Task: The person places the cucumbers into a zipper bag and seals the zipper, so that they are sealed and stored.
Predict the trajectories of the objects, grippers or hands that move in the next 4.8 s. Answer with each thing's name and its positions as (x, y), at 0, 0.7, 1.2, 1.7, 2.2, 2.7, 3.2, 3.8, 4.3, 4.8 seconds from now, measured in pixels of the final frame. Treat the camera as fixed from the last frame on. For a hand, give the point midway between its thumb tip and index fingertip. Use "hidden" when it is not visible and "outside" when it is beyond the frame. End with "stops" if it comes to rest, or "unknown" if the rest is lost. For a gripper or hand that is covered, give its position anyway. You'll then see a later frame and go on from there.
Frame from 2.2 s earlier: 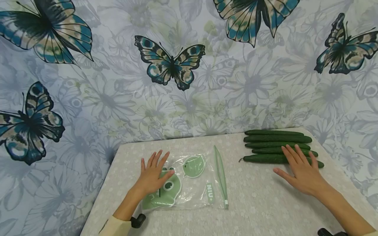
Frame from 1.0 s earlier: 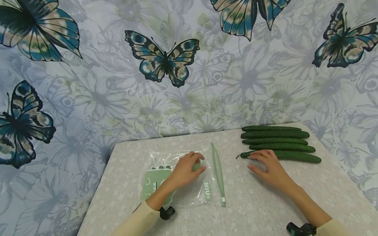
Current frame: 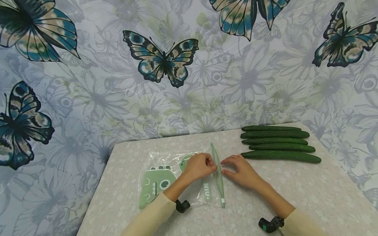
left hand: (209, 167) (206, 165) (202, 167) (190, 160) (194, 159) (200, 165) stops
right hand: (217, 167) (214, 168) (214, 168) (214, 168) (215, 168) (222, 165) (258, 161) (295, 156) (305, 157) (305, 156)

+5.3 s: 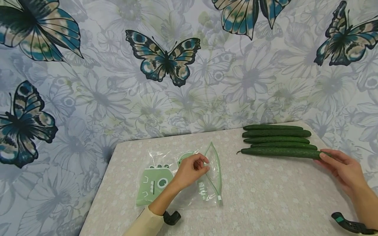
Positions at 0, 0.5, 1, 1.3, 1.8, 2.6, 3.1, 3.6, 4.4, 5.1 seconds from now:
green cucumber with curled stem: (282, 152) (280, 151) (264, 151) (251, 153) (226, 154) (204, 157) (193, 159) (195, 160) (189, 159) (184, 157)
left hand: (204, 165) (204, 165) (205, 165) (206, 165) (208, 165) (212, 165) (215, 167) (216, 167) (214, 168) (211, 167)
right hand: (316, 153) (318, 153) (299, 154) (284, 152) (258, 151) (232, 151) (219, 153) (219, 160) (216, 160) (215, 159)

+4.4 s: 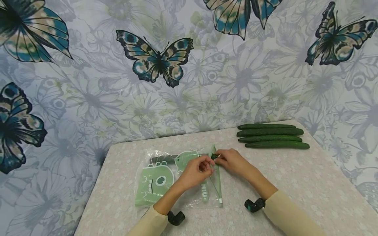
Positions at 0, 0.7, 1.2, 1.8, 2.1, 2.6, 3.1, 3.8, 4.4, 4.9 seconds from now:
slender green cucumber: (277, 144) (277, 144) (277, 144) (277, 144) (277, 144) (277, 144) (279, 144) (282, 143) (267, 149) (245, 153)
right hand: (210, 160) (210, 159) (222, 162) (267, 152) (284, 146) (296, 145) (298, 146) (311, 144) (298, 150) (273, 152)

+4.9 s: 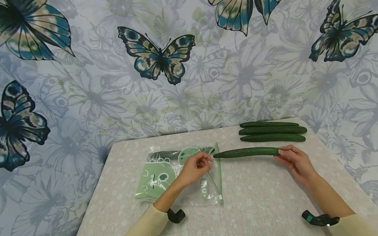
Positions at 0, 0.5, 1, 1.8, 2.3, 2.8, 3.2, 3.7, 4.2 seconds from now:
slender green cucumber: (247, 151) (228, 155) (214, 156) (194, 158) (184, 159) (183, 160) (182, 160) stops
right hand: (276, 150) (254, 154) (241, 155) (220, 156) (210, 156) (210, 157) (210, 157) (208, 158) (219, 160)

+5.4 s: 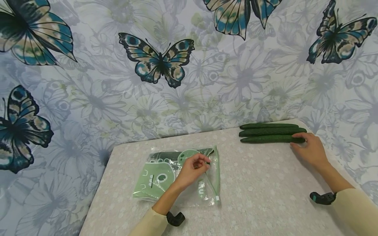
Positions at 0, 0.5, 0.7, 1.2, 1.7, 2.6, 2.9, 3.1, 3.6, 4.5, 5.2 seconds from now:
long green cucumber: (273, 139) (273, 139) (273, 139) (275, 139) (273, 145) (265, 151) (259, 159) (253, 162) (233, 170) (203, 169) (187, 169)
right hand: (286, 140) (291, 138) (292, 138) (295, 141) (299, 150) (295, 157) (288, 162) (282, 164) (262, 168) (231, 166) (215, 165)

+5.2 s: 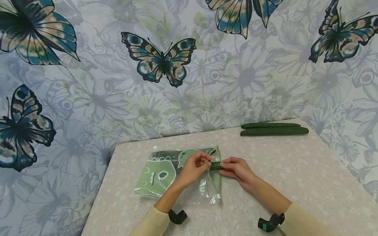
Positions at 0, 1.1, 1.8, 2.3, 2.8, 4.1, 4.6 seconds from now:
long green cucumber: (188, 168) (187, 169) (181, 171) stops
left hand: (206, 162) (202, 163) (201, 168) (201, 166) stops
right hand: (216, 164) (214, 167) (210, 167) (226, 160) (267, 149) (297, 132) (298, 137)

